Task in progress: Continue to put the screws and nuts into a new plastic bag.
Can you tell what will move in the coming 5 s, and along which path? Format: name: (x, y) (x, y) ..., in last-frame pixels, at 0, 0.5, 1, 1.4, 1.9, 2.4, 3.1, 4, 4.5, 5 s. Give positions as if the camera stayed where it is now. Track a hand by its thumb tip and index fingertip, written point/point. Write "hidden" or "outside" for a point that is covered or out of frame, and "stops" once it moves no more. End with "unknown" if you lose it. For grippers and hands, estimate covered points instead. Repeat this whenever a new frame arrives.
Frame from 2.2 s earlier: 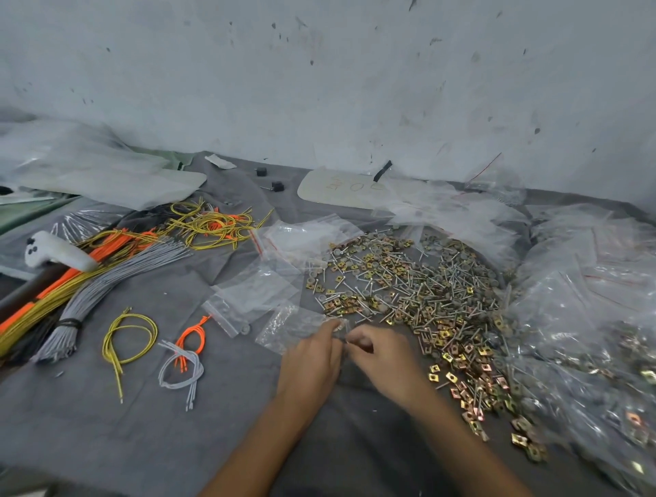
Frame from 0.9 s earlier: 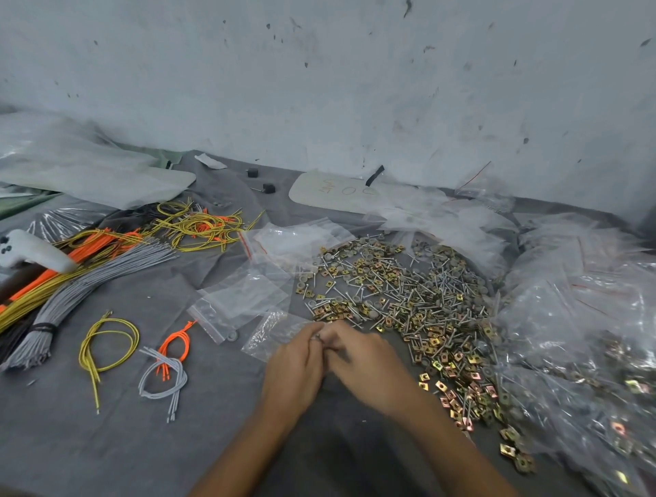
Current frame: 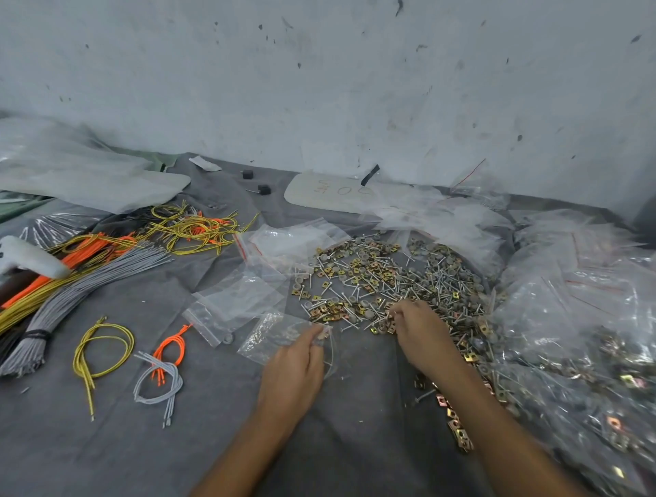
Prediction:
silver screw: hidden hidden hidden hidden (353, 324) (338, 338) hidden hidden hidden hidden
right hand: (398, 313)/(391, 312) (323, 353)/(323, 336) (375, 327)/(370, 311) (375, 323)/(370, 315) (366, 335)/(361, 324) (343, 347)/(344, 340) (333, 379)/(333, 376) (388, 350)/(389, 348) (376, 336)/(379, 337) (327, 353)/(322, 348)

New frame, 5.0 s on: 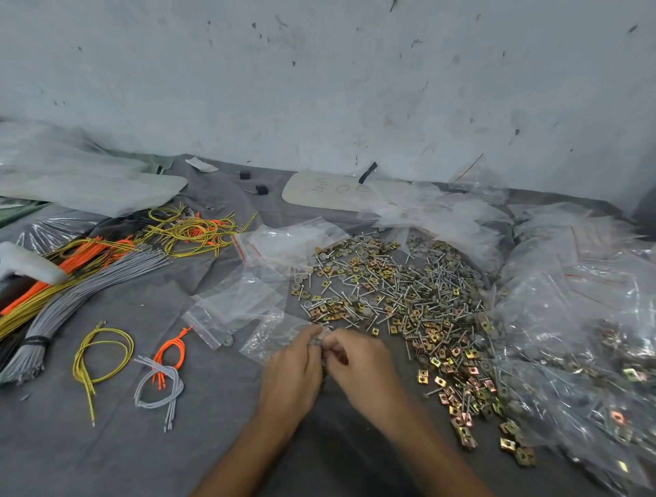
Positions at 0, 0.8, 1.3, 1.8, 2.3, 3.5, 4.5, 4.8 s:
right hand: (327, 353)/(322, 348) (370, 328)/(372, 330) (355, 342)/(354, 343) (333, 350)/(336, 349) (386, 323)/(399, 313) (377, 351)/(371, 346) (369, 343)/(370, 343) (373, 335)/(368, 337)

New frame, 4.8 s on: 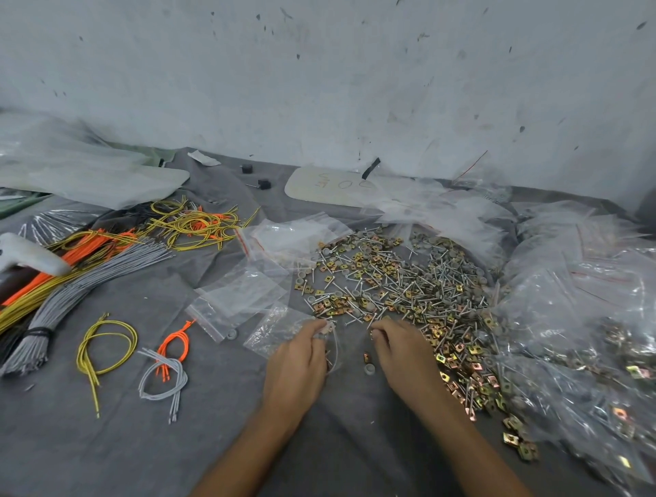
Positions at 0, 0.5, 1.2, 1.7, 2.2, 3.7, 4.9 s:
right hand: (377, 330)/(372, 332) (352, 343)/(351, 335) (339, 348)/(339, 342) (362, 351)/(362, 349) (336, 348)/(322, 335) (358, 339)/(353, 336) (378, 335)/(373, 331)

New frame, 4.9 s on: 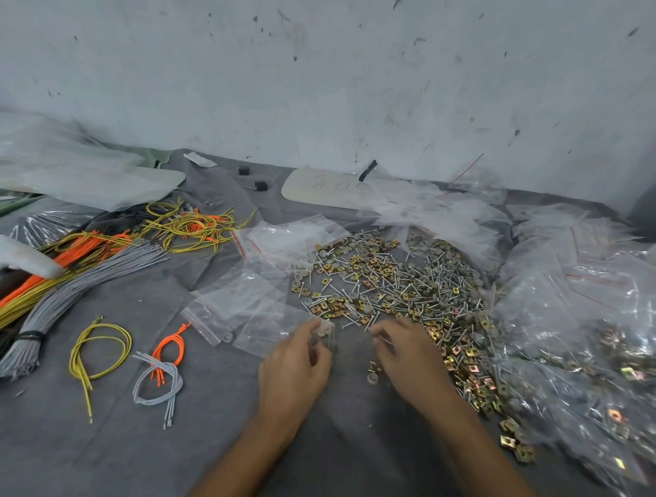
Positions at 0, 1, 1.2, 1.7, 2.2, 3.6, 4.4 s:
left hand: (323, 343)/(320, 317) (320, 348)/(328, 323) (322, 347)/(329, 323) (326, 350)/(332, 329) (323, 344)/(331, 321) (316, 340)/(328, 321) (317, 342)/(326, 314)
right hand: (375, 337)/(370, 334) (384, 361)/(378, 363) (384, 363)/(378, 365) (384, 370)/(371, 364) (377, 386)/(368, 384) (361, 352)/(352, 350) (325, 250)/(329, 251)

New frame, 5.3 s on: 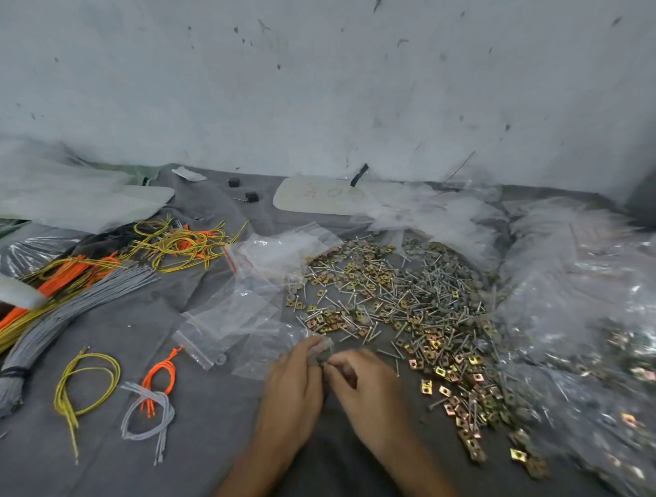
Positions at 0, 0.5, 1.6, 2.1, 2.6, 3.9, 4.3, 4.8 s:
right hand: (327, 369)/(330, 368) (325, 367)/(327, 364) (417, 256)/(412, 260) (407, 246)/(405, 242) (395, 251)/(394, 250) (334, 368)/(329, 361) (314, 357)/(308, 354) (323, 363)/(315, 363)

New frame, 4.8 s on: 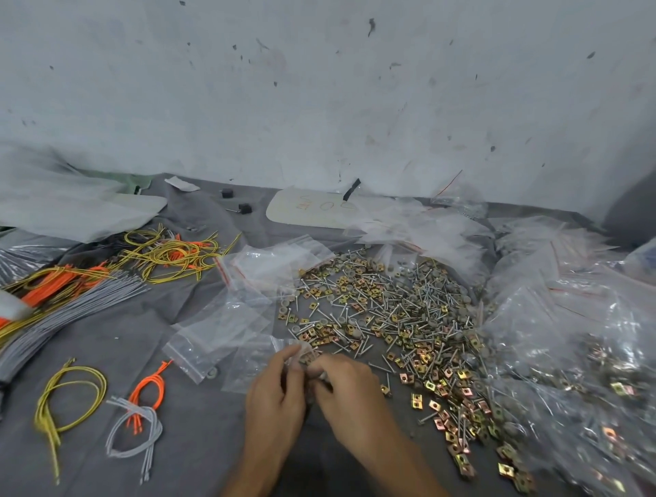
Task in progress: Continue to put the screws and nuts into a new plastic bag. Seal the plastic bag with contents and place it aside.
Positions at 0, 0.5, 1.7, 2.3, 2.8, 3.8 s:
small clear zip bag: (262, 367) (264, 367) (293, 371) (325, 373) (330, 353) (337, 345)
left hand: (295, 360)/(302, 343) (292, 367)/(302, 346) (325, 419)/(309, 379) (292, 344)/(293, 328) (307, 321)/(307, 317) (314, 294)/(313, 306)
right hand: (315, 378)/(308, 377) (316, 379)/(299, 375) (324, 362)/(306, 335) (338, 320)/(329, 319) (373, 306)/(351, 311) (374, 304)/(377, 311)

